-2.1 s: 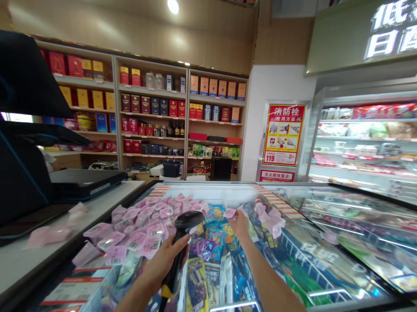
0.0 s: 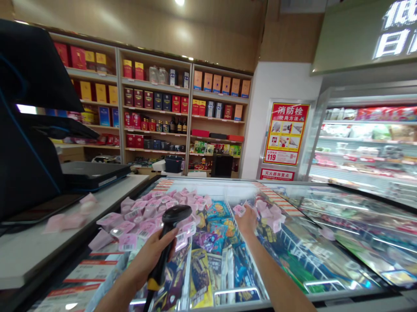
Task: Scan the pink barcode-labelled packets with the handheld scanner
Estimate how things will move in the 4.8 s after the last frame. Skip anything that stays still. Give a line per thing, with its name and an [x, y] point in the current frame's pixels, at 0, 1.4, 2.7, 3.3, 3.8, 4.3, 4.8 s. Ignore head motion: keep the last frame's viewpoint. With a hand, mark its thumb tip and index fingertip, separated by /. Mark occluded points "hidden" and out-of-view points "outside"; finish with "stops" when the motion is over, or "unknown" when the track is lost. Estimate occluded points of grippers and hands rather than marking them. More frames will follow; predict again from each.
black and yellow handheld barcode scanner: [168, 236] [185, 235] [196, 234] [197, 234] [183, 231] [175, 238] [178, 238]
pink barcode-labelled packet: hidden [219, 210] [228, 207] [229, 205] [246, 206] [250, 203] hidden
left hand: [179, 229]/[177, 242] [194, 228]/[191, 247] [205, 231]/[201, 247] [204, 232]/[201, 248] [193, 226]/[191, 242] [184, 233]/[182, 250] [187, 235]/[183, 253]
right hand: [239, 213]/[242, 205] [221, 215]/[220, 210] [230, 211]/[235, 199] [230, 210]/[235, 199] [248, 212]/[249, 203] [218, 216]/[214, 205] [223, 210]/[222, 213]

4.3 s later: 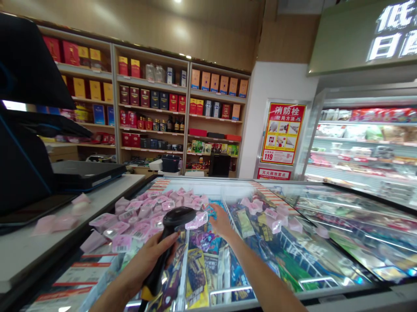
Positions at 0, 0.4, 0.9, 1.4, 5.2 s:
black and yellow handheld barcode scanner: [169, 238] [173, 239] [191, 238] [167, 235] [174, 232]
pink barcode-labelled packet: hidden [215, 212] [224, 207] [256, 206] hidden
left hand: [180, 234]/[177, 251] [182, 235]/[178, 254] [200, 237]/[196, 250] [180, 228]/[176, 245] [185, 227]/[181, 246]
right hand: [214, 216]/[211, 205] [220, 210]/[219, 213] [230, 209]/[227, 212] [248, 207]/[248, 206] [222, 208]/[220, 213]

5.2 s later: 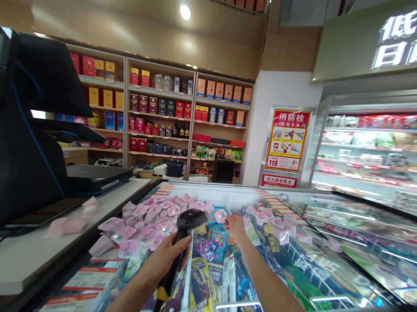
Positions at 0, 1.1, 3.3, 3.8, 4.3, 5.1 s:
black and yellow handheld barcode scanner: [182, 238] [173, 231] [170, 240] [159, 244] [161, 242] [179, 240]
pink barcode-labelled packet: hidden hidden hidden [199, 208] [199, 211] [227, 216]
left hand: [192, 234]/[188, 254] [183, 226]/[180, 241] [181, 232]/[176, 250] [169, 237]/[168, 253] [171, 237]/[169, 256] [189, 234]/[185, 253]
right hand: [227, 216]/[225, 220] [213, 205]/[212, 205] unknown

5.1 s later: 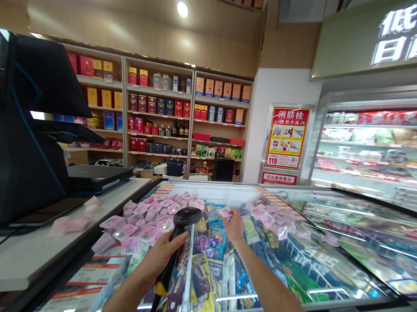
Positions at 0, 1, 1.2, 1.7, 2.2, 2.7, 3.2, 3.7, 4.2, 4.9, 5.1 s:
black and yellow handheld barcode scanner: [179, 236] [223, 222] [224, 224] [226, 227] [234, 228] [242, 231] [254, 229] [278, 228] [276, 226] [268, 227] [263, 229]
pink barcode-labelled packet: hidden hidden hidden [190, 214] [199, 201] [199, 208] [200, 216] [217, 215] [221, 213] [225, 211] [225, 211]
pink barcode-labelled packet: hidden hidden hidden hidden hidden hidden [200, 204] [200, 204] [200, 204] [204, 207] [208, 209]
right hand: [227, 218]/[229, 213] [227, 214]/[217, 218] [225, 214]/[220, 218] [223, 216]/[217, 225] [231, 218]/[225, 227] [239, 221]/[234, 236] [251, 216]/[247, 224] [272, 216]/[272, 224] [271, 216]/[270, 224] [264, 216]/[260, 220] [261, 218]/[255, 223]

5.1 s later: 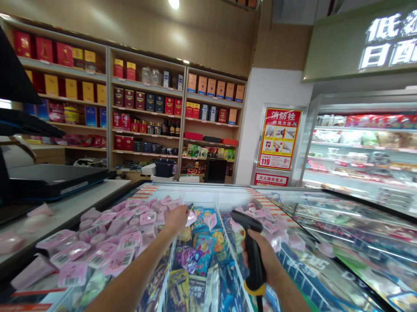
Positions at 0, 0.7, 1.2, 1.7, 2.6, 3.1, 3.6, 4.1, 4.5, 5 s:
black and yellow handheld barcode scanner: [251, 244] [238, 262] [258, 238] [260, 233] [213, 254] [228, 247] [264, 235] [259, 236] [217, 246] [202, 253]
pink barcode-labelled packet: [190, 218] hidden hidden [226, 222] hidden hidden hidden hidden hidden hidden
pink barcode-labelled packet: hidden hidden hidden hidden [178, 227] [187, 227] [208, 228] [227, 229] hidden hidden
right hand: [249, 230]/[243, 235] [235, 243]/[228, 256] [253, 225]/[253, 235] [254, 221]/[255, 230] [212, 233]/[204, 249] [225, 230]/[221, 241] [259, 222]/[260, 231] [254, 223]/[255, 233] [214, 231]/[212, 244] [199, 237]/[196, 251]

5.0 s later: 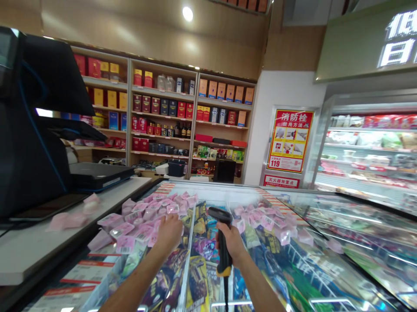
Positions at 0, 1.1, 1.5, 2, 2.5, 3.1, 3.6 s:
black and yellow handheld barcode scanner: [222, 236] [224, 243] [246, 233] [259, 233] [247, 235] [224, 247] [225, 246]
pink barcode-labelled packet: [172, 215] [198, 214] [210, 219] [231, 220] [227, 222] hidden hidden
left hand: [186, 226]/[184, 226] [195, 208]/[197, 207] [206, 212]/[207, 212] [230, 214]/[228, 214] [202, 212]/[199, 207] [192, 216]/[190, 209] unknown
right hand: [219, 223]/[217, 234] [221, 228]/[217, 238] [242, 220]/[240, 230] [254, 220]/[255, 228] [242, 223]/[242, 234] [220, 232]/[218, 246] [223, 230]/[219, 242]

